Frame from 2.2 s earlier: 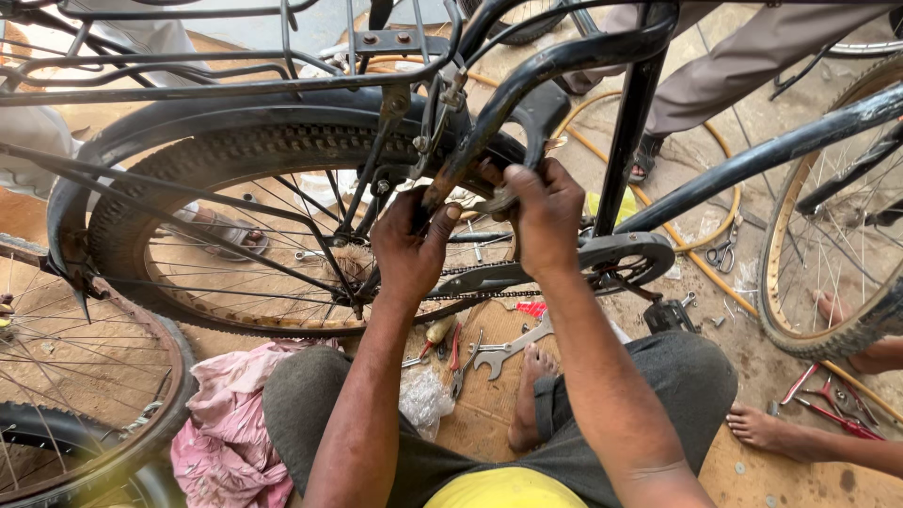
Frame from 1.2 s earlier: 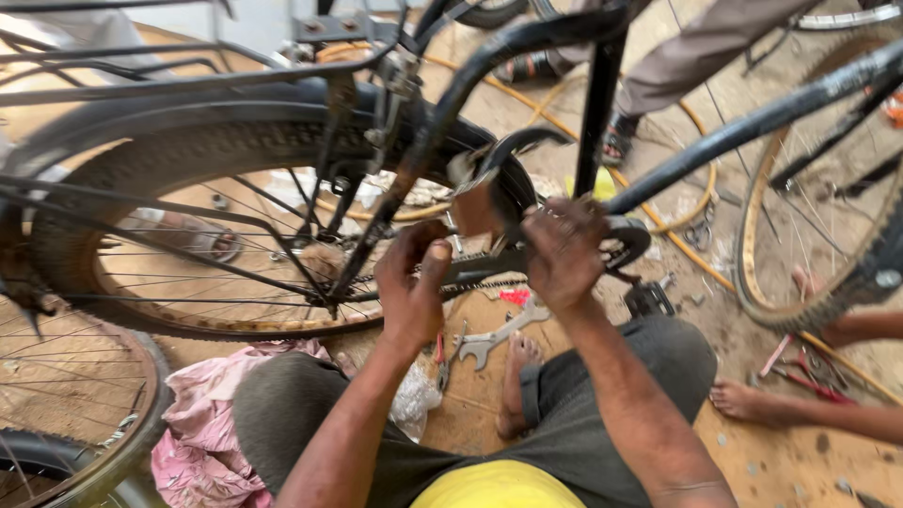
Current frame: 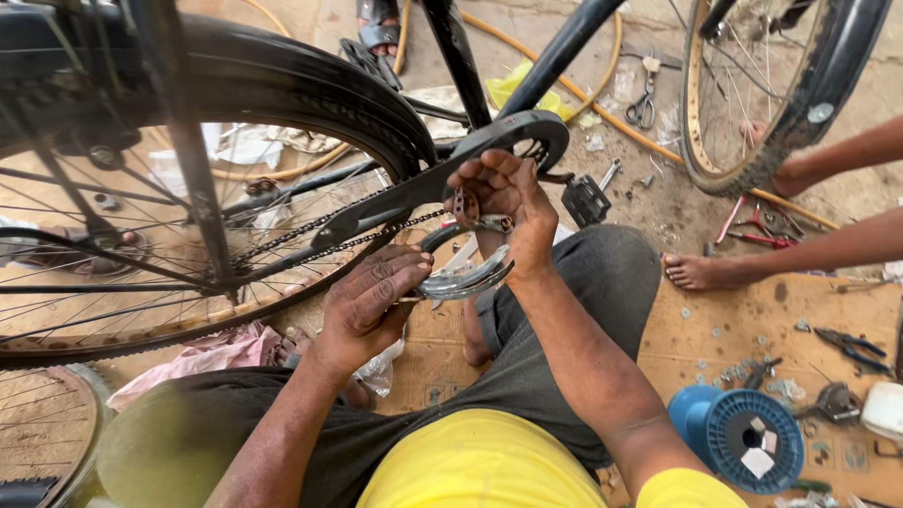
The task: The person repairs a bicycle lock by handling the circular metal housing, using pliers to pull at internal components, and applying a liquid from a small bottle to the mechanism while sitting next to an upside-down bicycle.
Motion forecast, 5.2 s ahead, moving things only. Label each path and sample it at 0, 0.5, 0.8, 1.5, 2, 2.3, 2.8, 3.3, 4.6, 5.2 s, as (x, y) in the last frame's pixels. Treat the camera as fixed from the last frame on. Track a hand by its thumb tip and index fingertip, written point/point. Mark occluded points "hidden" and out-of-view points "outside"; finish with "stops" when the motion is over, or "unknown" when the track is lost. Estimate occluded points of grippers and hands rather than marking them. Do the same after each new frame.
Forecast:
circular metal bicycle lock: (463, 258) (449, 257) (435, 240) (408, 287) (412, 261) (414, 255) (413, 249) (407, 245) (429, 231) (422, 255)
left hand: (410, 302)/(425, 267) (418, 288)/(421, 258) (418, 276)/(414, 243) (398, 235)/(430, 247) (388, 214)/(411, 230) (386, 211)/(408, 231) (388, 213)/(418, 236) (377, 212)/(403, 230) (404, 224)/(389, 221) (408, 232)/(393, 230)
right hand: (535, 163)/(487, 162) (542, 178)/(503, 167) (533, 190)/(502, 176) (483, 219)/(480, 202) (444, 309)/(425, 273) (454, 290)/(434, 258) (449, 256)/(443, 243) (443, 262)/(437, 247) (448, 252)/(451, 245) (446, 266)/(429, 248)

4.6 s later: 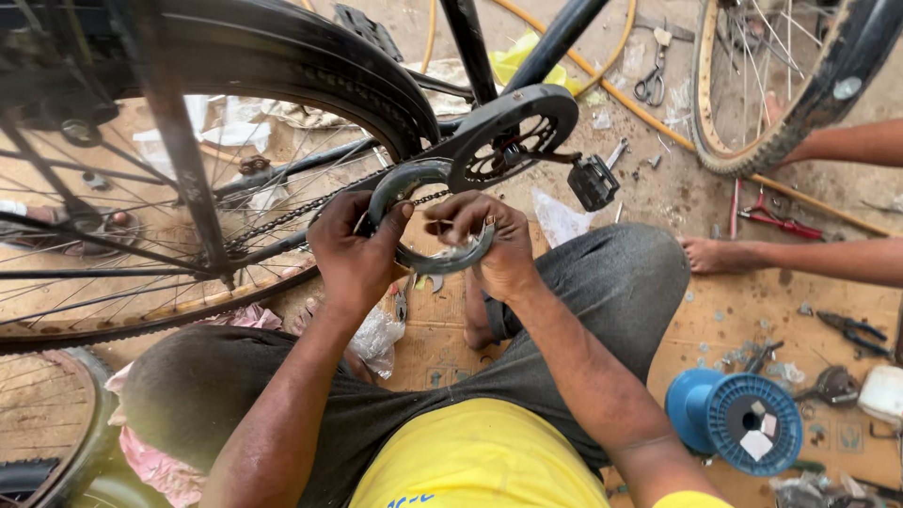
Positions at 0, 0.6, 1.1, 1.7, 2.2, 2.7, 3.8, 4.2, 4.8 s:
circular metal bicycle lock: (430, 216) (424, 241) (422, 238) (390, 205) (395, 228) (421, 203) (414, 228) (426, 230) (414, 248)
left hand: (404, 209)/(388, 206) (408, 218)/(392, 216) (406, 220)/(393, 213) (370, 198)/(365, 198) (388, 208)/(381, 219) (405, 237)/(405, 236) (433, 266)/(407, 206) (425, 255)/(411, 213) (371, 210)/(401, 210)
right hand: (451, 238)/(454, 231) (449, 253)/(431, 234) (459, 256)/(432, 236) (446, 253)/(437, 242) (441, 262)/(422, 253) (417, 261)/(417, 238) (436, 240)/(426, 228) (442, 254)/(425, 236) (428, 236)/(425, 227)

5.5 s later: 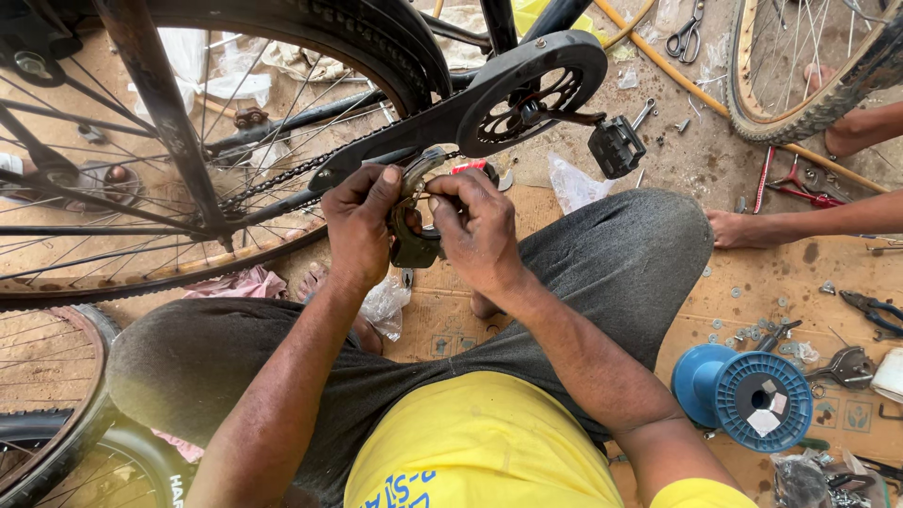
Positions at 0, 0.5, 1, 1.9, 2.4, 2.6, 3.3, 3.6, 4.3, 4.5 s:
circular metal bicycle lock: (423, 209) (424, 205) (428, 215) (424, 198) (425, 179) (426, 201) (460, 206) (458, 214) hidden hidden
left hand: (392, 170)/(407, 178) (400, 175)/(411, 183) (413, 180)/(422, 194) (345, 150)/(369, 157) (390, 165)/(409, 167) (408, 169)/(436, 188) (476, 209)/(479, 215) (477, 244)/(497, 254) (406, 228)/(396, 224) (383, 237)/(372, 232)
right hand: (438, 199)/(431, 190) (433, 201)/(424, 188) (439, 193)/(432, 174) (471, 192)/(458, 163) (452, 215)/(448, 170) (448, 230)/(437, 184) (570, 208)/(578, 180) (861, 375)/(811, 291) (582, 446)/(591, 445) (596, 420)/(599, 426)

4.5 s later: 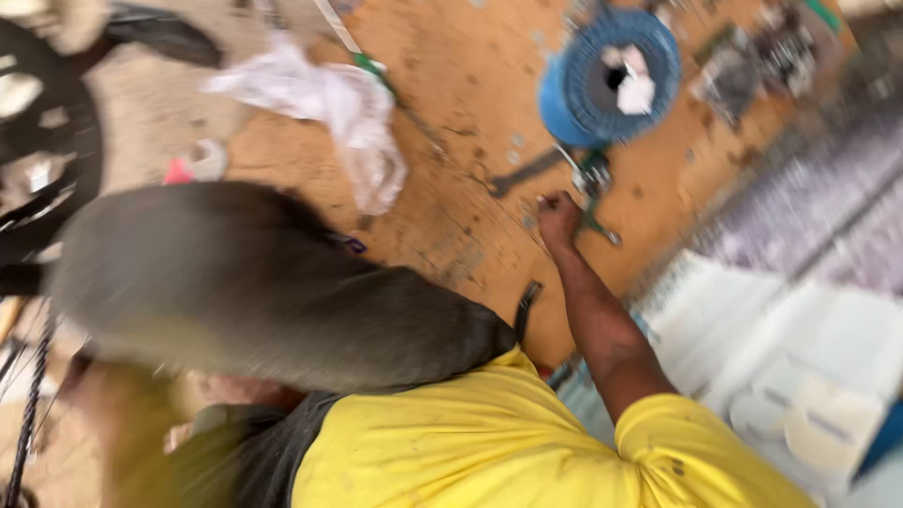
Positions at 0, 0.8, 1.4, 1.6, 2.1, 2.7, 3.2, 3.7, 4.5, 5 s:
circular metal bicycle lock: hidden (249, 249) (249, 112) (277, 113) (243, 100) (243, 83) (250, 103) (243, 89) (233, 83) (251, 100)
long flat dark spanner: (525, 172) (419, 149) (339, 132) (197, 8) outside (203, 18) (225, 17) (262, 45) outside (263, 56)
left hand: (132, 330)/(129, 327) (239, 259)/(226, 271) (232, 115)/(230, 118) (259, 122)/(265, 137) (245, 119)/(227, 91) (241, 121)/(210, 83) (254, 125)/(212, 82) (237, 124)/(204, 83) (240, 125)/(198, 77) (240, 129)/(211, 83)
right hand: (538, 192)/(546, 191) (495, 179)/(500, 186) (409, 134)/(405, 147) (310, 81)/(316, 75) (257, 112)/(246, 67) (339, 116)/(317, 80) (353, 131)/(343, 97) (364, 114)/(343, 92) (337, 105)/(325, 74) (370, 123)/(354, 102)

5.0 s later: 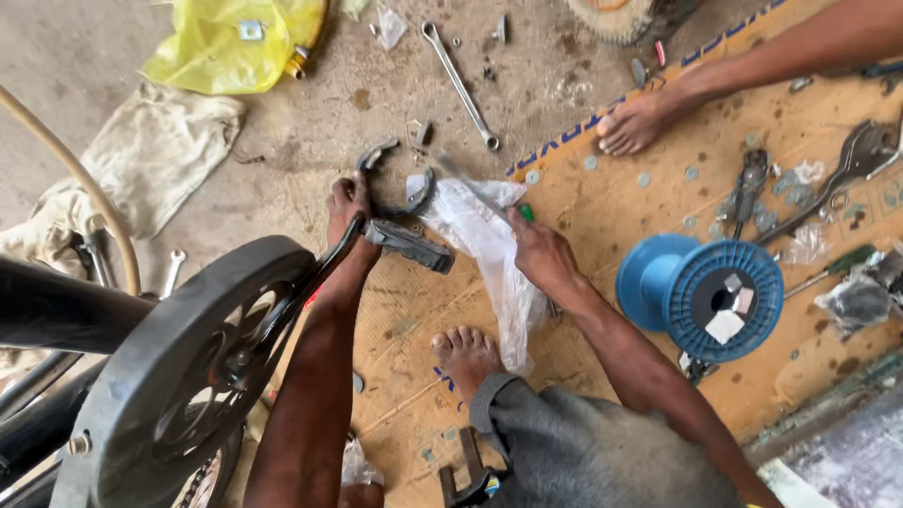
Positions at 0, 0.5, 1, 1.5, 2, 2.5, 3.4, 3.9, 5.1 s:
circular metal bicycle lock: (395, 183) (392, 182) (452, 223) (393, 187) (392, 185) (392, 189) (395, 186) (401, 188) (443, 239)
long flat dark spanner: (480, 195) (490, 197) (502, 213) (457, 176) (431, 186) (437, 187) (473, 161) (447, 159) (497, 218)
left hand: (378, 211)/(357, 162) (389, 204)/(357, 167) (431, 259)/(433, 233) (394, 226)/(358, 192) (395, 226)/(361, 189) (400, 220)/(360, 188) (395, 224)/(359, 188) (395, 221)/(363, 186) (437, 275)/(421, 241)
right hand: (522, 231)/(508, 206) (511, 253)/(514, 220) (516, 255)/(513, 232) (496, 235)/(494, 202) (467, 231)/(456, 203) (469, 229)/(458, 201) (501, 201)/(497, 171) (492, 223)/(488, 189) (505, 252)/(517, 233)

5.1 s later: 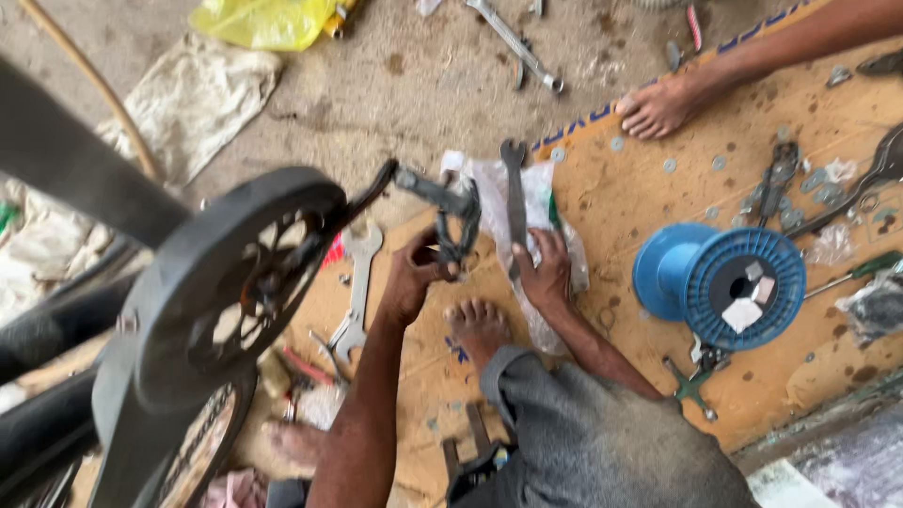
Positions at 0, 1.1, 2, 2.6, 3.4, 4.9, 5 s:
circular metal bicycle lock: (459, 226) (369, 361) outside outside outside outside outside
long flat dark spanner: (515, 205) (493, 274) stops
red-handled pliers: (313, 368) (313, 368) (546, 393) outside (373, 504) stops
left hand: (450, 259)/(437, 227) (382, 421)/(359, 412) outside outside outside outside outside
right hand: (517, 246)/(530, 229) (378, 323)/(369, 316) (469, 248)/(459, 227) (842, 426)/(865, 359) (422, 462)/outside (406, 472)/outside (407, 470)/outside

